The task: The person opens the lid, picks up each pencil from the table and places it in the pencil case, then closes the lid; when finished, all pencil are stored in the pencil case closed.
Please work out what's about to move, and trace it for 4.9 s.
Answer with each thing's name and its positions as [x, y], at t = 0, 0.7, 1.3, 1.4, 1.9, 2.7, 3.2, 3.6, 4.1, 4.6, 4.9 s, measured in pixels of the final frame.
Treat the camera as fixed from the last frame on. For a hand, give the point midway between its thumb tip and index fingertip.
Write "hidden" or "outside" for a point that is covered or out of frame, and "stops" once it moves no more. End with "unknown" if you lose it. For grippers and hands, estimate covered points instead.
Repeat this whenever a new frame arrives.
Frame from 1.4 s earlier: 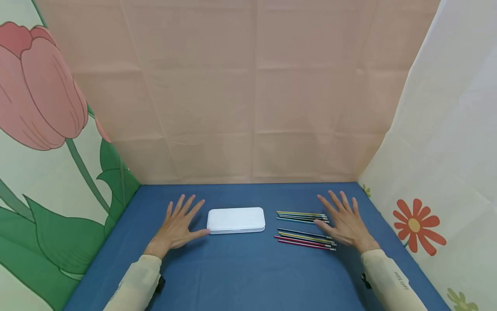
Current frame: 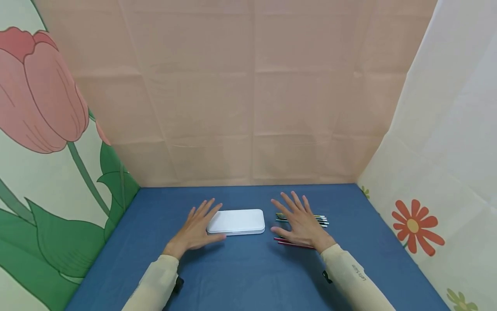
right hand: [269, 215] [248, 222] [242, 225] [241, 226] [241, 225] [241, 225] [240, 224] [241, 224] [241, 222] [246, 220] [249, 215]

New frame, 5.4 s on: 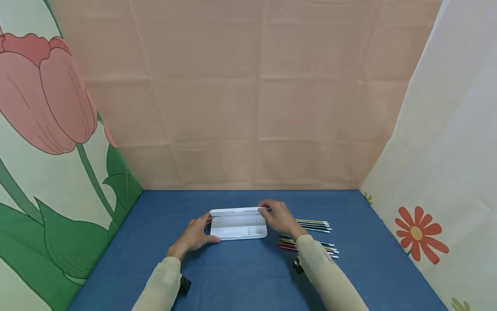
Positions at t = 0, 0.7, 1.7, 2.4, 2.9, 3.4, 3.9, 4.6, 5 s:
right hand: [254, 209] [259, 199] [253, 217] [254, 221] [254, 221] [257, 224] [270, 233] [293, 243] [303, 250]

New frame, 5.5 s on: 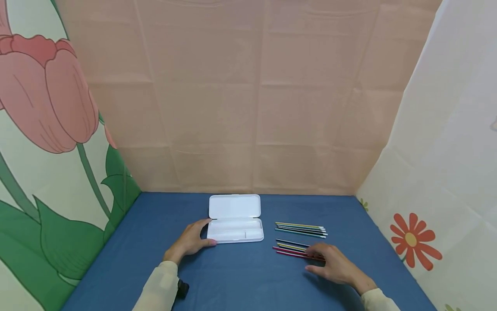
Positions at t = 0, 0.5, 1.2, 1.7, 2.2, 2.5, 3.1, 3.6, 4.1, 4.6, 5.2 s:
red pencil: [304, 257] [304, 262] [305, 263] [302, 256] [292, 244] [279, 237] [262, 228] [254, 226] [244, 225] [237, 226] [235, 230]
right hand: [301, 262] [303, 264] [305, 266] [302, 258] [290, 245] [278, 239] [261, 230] [253, 227] [243, 225] [238, 226] [236, 229]

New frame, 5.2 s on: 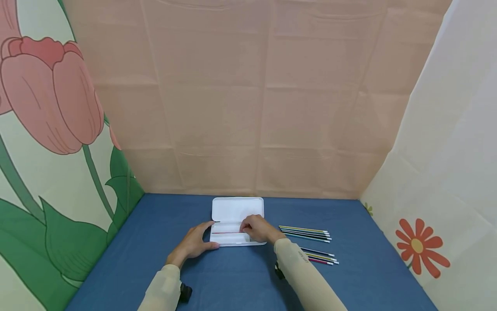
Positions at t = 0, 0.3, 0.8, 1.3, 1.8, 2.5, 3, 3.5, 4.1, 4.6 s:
red pencil: [317, 261] [317, 261] [317, 261] [317, 261] [317, 261] [317, 261] [317, 261] [317, 261] [304, 263] [305, 266]
right hand: [239, 231] [239, 231] [239, 231] [246, 230] [258, 233] [287, 249] [301, 259] [303, 263] [304, 269] [307, 270]

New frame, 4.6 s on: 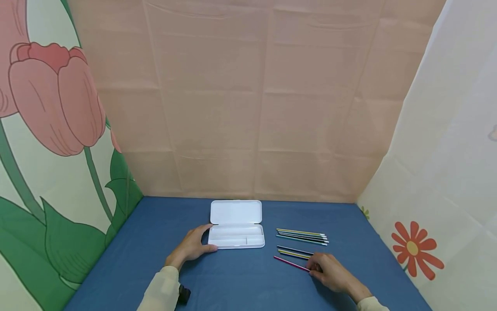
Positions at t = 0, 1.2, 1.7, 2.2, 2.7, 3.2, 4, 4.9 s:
red pencil: [302, 268] [292, 252] [277, 243] [266, 234] [258, 229] [250, 226] [240, 230] [237, 234]
right hand: [304, 272] [293, 254] [279, 245] [268, 236] [260, 231] [252, 227] [243, 230] [239, 233]

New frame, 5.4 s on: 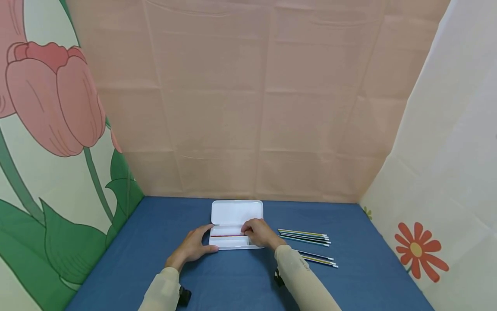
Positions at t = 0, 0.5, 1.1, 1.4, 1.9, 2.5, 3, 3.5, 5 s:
dark blue pencil: [315, 262] [315, 262] [315, 262] [315, 262] [315, 262] [315, 262] [315, 262] [315, 262] [308, 271]
right hand: [241, 233] [241, 233] [247, 235] [254, 236] [270, 240] [289, 246] [299, 250] [305, 260] [310, 271]

